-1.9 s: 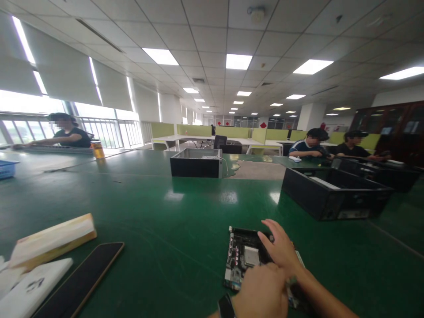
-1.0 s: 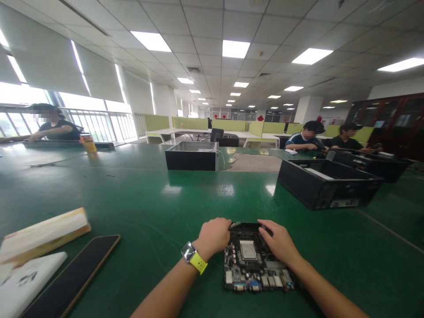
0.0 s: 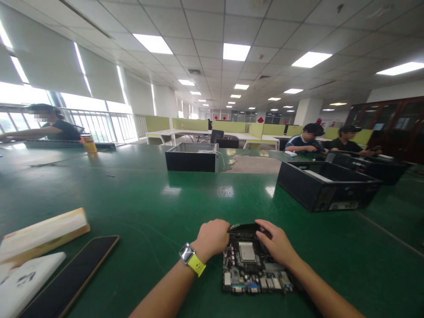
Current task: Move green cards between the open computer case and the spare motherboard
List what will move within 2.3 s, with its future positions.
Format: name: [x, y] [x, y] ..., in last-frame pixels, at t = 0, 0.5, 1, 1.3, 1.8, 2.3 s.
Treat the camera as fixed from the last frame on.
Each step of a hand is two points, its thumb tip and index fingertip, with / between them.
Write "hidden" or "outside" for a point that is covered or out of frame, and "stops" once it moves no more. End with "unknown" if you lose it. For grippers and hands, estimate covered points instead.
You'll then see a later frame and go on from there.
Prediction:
spare motherboard: [254, 262] [254, 263] [254, 262] [251, 251] [252, 247] [183, 199]
green RAM stick with gold edge: [234, 227] [234, 226] [231, 224] [283, 286] [280, 271] hidden
dark green RAM stick: [246, 227] [246, 228] [246, 228] [243, 228] [136, 189] [136, 189]
left hand: [224, 232]/[226, 236] [225, 232]/[226, 236] [223, 227]/[224, 231] [272, 284]/[274, 273] [273, 265]/[274, 265] [197, 208]/[197, 203]
right hand: [259, 232]/[255, 222] [260, 231]/[256, 222] [259, 232]/[255, 221] [261, 229]/[257, 220] [276, 200]/[280, 189] [313, 181]/[324, 180]

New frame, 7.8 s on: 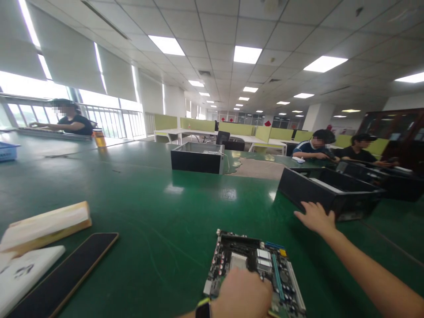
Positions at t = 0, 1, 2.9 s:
spare motherboard: [253, 269] [249, 285] [245, 258]
green RAM stick with gold edge: [273, 313] [227, 239] [266, 293]
dark green RAM stick: [239, 240] [241, 242] [172, 186]
left hand: [271, 308]/[261, 292] [219, 241]/[222, 241] [263, 296]/[261, 279]
right hand: [297, 212]/[300, 204] [256, 243]/[251, 237] unknown

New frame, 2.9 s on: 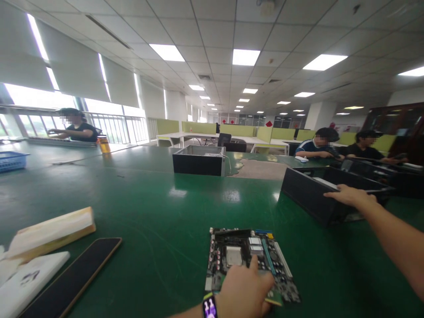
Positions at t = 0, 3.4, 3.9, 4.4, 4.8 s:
spare motherboard: [248, 262] [171, 198] [183, 195] [186, 198] [188, 200]
open black computer case with blue fan: hidden [245, 272] [249, 269] [254, 266] [290, 219]
green RAM stick with gold edge: [272, 299] [248, 193] hidden hidden hidden
left hand: [269, 302]/[266, 284] [236, 202]/[242, 205] [179, 201]/[174, 200] unknown

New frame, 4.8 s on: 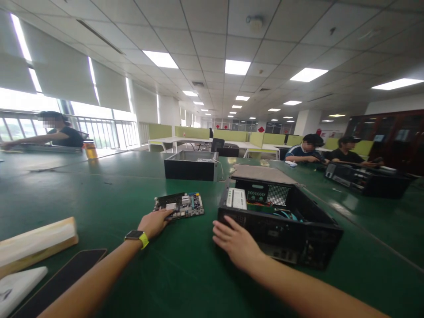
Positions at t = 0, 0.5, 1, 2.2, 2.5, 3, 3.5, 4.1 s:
spare motherboard: [180, 207] [217, 239] [241, 269] [236, 271] [236, 272] [238, 263] [237, 262] [177, 211]
open black computer case with blue fan: [275, 221] [309, 200] [315, 196] stops
green RAM stick with gold edge: hidden [203, 258] [228, 298] [207, 232] [212, 238] [249, 301] hidden hidden
dark green RAM stick: [171, 198] [171, 198] [171, 198] [228, 236] [229, 234] [227, 233] [224, 232] [224, 232]
left hand: [170, 219]/[174, 211] [197, 260]/[209, 247] [226, 296]/[232, 277] [213, 243]/[215, 234] [217, 240]/[219, 231] [247, 303]/[251, 288] [254, 296]/[254, 291] [191, 218]/[192, 215]
right hand: [222, 250]/[212, 242] [277, 222]/[268, 211] [276, 216]/[277, 210] [249, 231]/[242, 234] [250, 231]/[243, 234] [250, 231]/[243, 234] [262, 214]/[265, 209] [302, 192]/[314, 187]

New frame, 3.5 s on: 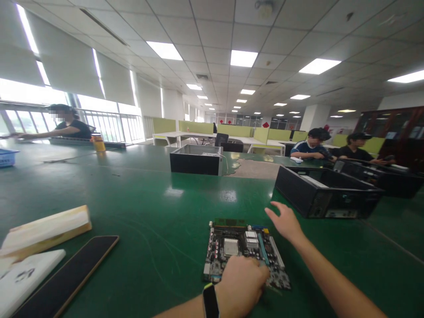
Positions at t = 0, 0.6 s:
spare motherboard: [242, 253] [184, 203]
left hand: [260, 284]/[260, 280] [197, 209]/[198, 207]
right hand: [268, 208]/[271, 203] [309, 187]/[322, 183]

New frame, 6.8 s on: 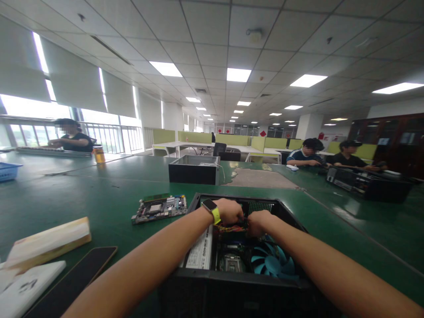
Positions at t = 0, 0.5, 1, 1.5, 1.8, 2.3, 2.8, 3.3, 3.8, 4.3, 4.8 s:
spare motherboard: [160, 208] [160, 210] [160, 209] [178, 217] [208, 236] [242, 260] [237, 266] stops
open black computer case with blue fan: [244, 256] [249, 247] [248, 246] [285, 218] [309, 206] [314, 199] stops
green RAM stick with gold edge: [242, 219] hidden hidden hidden [217, 252] [259, 299] hidden hidden hidden hidden hidden
dark green RAM stick: [156, 198] [156, 198] [156, 198] [156, 198] [156, 198] [156, 198] [234, 233] stops
left hand: [237, 221]/[242, 221] [178, 202]/[176, 198] [172, 212]/[170, 211] [182, 229]/[181, 226] [214, 258]/[212, 255] [257, 309]/[251, 289] [217, 241]/[217, 233] [218, 246]/[219, 228] [219, 243]/[222, 226] stops
right hand: [248, 240]/[250, 230] [151, 317]/[159, 283] [153, 289]/[154, 270] [231, 221]/[229, 214] [282, 217]/[273, 205] [296, 221]/[296, 208] [243, 247]/[252, 229] [244, 249]/[252, 229] [245, 250]/[248, 228] [245, 247]/[250, 229] [246, 247]/[249, 230]

